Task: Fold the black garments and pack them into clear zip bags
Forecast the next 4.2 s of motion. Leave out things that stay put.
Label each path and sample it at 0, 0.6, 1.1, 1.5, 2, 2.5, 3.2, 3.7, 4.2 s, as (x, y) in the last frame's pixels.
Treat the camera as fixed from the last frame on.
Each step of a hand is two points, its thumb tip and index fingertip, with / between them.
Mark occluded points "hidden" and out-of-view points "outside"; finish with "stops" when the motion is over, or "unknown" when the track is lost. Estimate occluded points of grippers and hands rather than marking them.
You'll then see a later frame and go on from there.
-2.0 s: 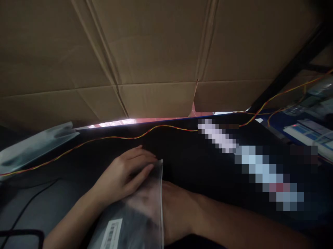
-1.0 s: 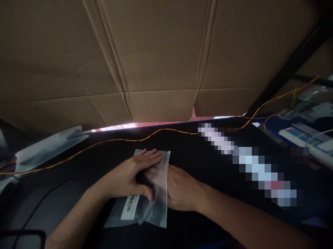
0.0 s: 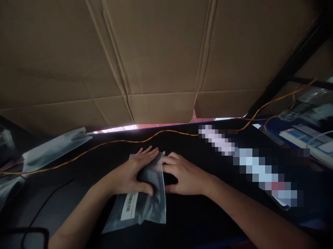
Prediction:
clear zip bag with barcode label: (140, 197) (145, 209) (148, 203) (146, 211) (148, 208) (149, 207) (132, 198) (102, 201) (52, 206)
black garment: (139, 192) (144, 207) (146, 201) (143, 211) (146, 208) (147, 207) (132, 194) (102, 199) (52, 206)
left hand: (152, 198)/(160, 151) (161, 166)/(162, 143) (155, 153)/(151, 159) (160, 162)/(157, 173) (157, 154)/(153, 166) (157, 154)/(154, 164) (142, 159)/(138, 145) unknown
right hand: (160, 194)/(154, 177) (163, 160)/(162, 164) (159, 199)/(157, 170) (159, 166)/(163, 170) (158, 171)/(169, 177) (154, 189)/(158, 177) (154, 191)/(167, 198) (162, 174)/(160, 161) (173, 173)/(168, 161)

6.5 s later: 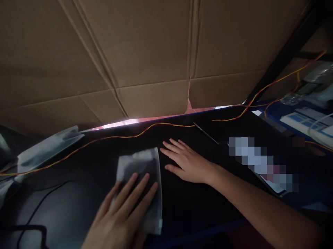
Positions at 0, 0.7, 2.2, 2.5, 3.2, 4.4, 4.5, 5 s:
clear zip bag with barcode label: (138, 187) (134, 175) hidden hidden (42, 201) stops
black garment: (138, 184) (135, 178) (175, 159) (164, 166) (156, 164) (155, 167) (153, 168) (149, 168)
left hand: (144, 220)/(154, 189) (139, 204)/(150, 205) unknown
right hand: (165, 168)/(160, 150) (153, 199)/(157, 197) (186, 152)/(176, 146) (162, 181)/(158, 161) (173, 153)/(170, 150) (188, 156)/(198, 158) (183, 156)/(182, 155) (175, 149)/(174, 147)

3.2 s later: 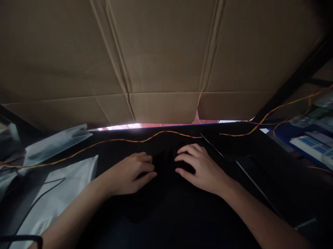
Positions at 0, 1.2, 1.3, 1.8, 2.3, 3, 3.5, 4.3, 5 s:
black garment: (164, 174) (166, 178) (163, 178) (166, 178) (165, 186) (165, 186) (169, 198) (168, 194) (167, 195)
left hand: (155, 175)/(146, 183) (136, 184)/(148, 157) (134, 176)/(149, 157) (151, 178)/(160, 174) (152, 207)/(159, 162) (146, 158)/(150, 148) (145, 201)/(140, 204) (135, 191)/(130, 186) (137, 191)/(130, 185)
right hand: (181, 165)/(179, 161) (195, 168)/(206, 173) (191, 169)/(190, 167) (183, 161)/(183, 158) (189, 205)/(178, 187) (187, 150)/(180, 142) (190, 184)/(192, 183) (206, 158)/(201, 160) (205, 184)/(206, 177)

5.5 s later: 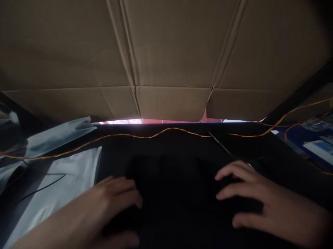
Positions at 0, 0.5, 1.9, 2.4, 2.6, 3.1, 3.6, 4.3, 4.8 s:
clear zip bag with barcode label: (60, 190) (60, 190) (60, 190) (60, 190) (60, 190) (60, 190) (84, 196) (140, 185) (126, 172)
black garment: (180, 197) (181, 200) (180, 200) (180, 196) (165, 200) (159, 199) (181, 198) (186, 197) (186, 197)
right hand: (225, 212)/(214, 195) (231, 192)/(225, 187) (205, 191)/(198, 181) (207, 176)/(209, 171) (187, 190)/(176, 175) (160, 229)/(148, 218) (184, 144)/(179, 149) (168, 179)/(165, 182) (184, 240)/(167, 203)

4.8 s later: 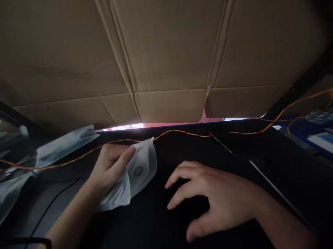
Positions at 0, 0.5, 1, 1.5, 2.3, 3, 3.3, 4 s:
clear zip bag with barcode label: (127, 176) (129, 178) (147, 181) (139, 216) (166, 188) (166, 195) (164, 204) (160, 215)
black garment: (185, 201) (182, 176) (174, 187) (151, 219) (165, 188) (164, 190) (162, 198) (158, 212)
left hand: (137, 148)/(117, 169) (143, 148)/(127, 165) (162, 169)/(155, 183) (168, 172)/(180, 161) (179, 212)/(179, 158) (168, 196)/(167, 153) (166, 166)/(165, 150) (161, 159)/(159, 169)
right hand: (186, 240)/(167, 205) (183, 171)/(168, 159) (163, 197)/(157, 182) (149, 248)/(145, 232) (153, 198)/(144, 180) (176, 181)/(172, 141) (179, 161)/(178, 134) (165, 173)/(175, 179)

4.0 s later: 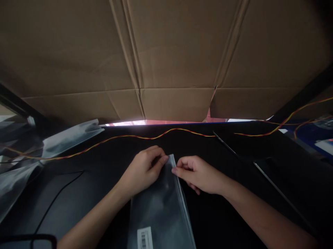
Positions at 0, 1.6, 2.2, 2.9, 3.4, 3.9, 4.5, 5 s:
clear zip bag with barcode label: (160, 211) (55, 193) (55, 193) (55, 193) (75, 196) (93, 198) (145, 168) (160, 158)
black garment: (159, 207) (54, 193) (54, 193) (54, 193) (77, 195) (95, 197) (145, 168) (159, 160)
left hand: (166, 156)/(163, 166) (169, 210)/(176, 195) (174, 162)/(175, 143) (175, 163)/(175, 145) unknown
right hand: (170, 170)/(179, 176) (181, 168)/(179, 169) (175, 165)/(173, 146) (175, 167)/(173, 147) (174, 167)/(174, 147) (175, 168)/(173, 148) (177, 188)/(168, 176) (187, 175)/(184, 177)

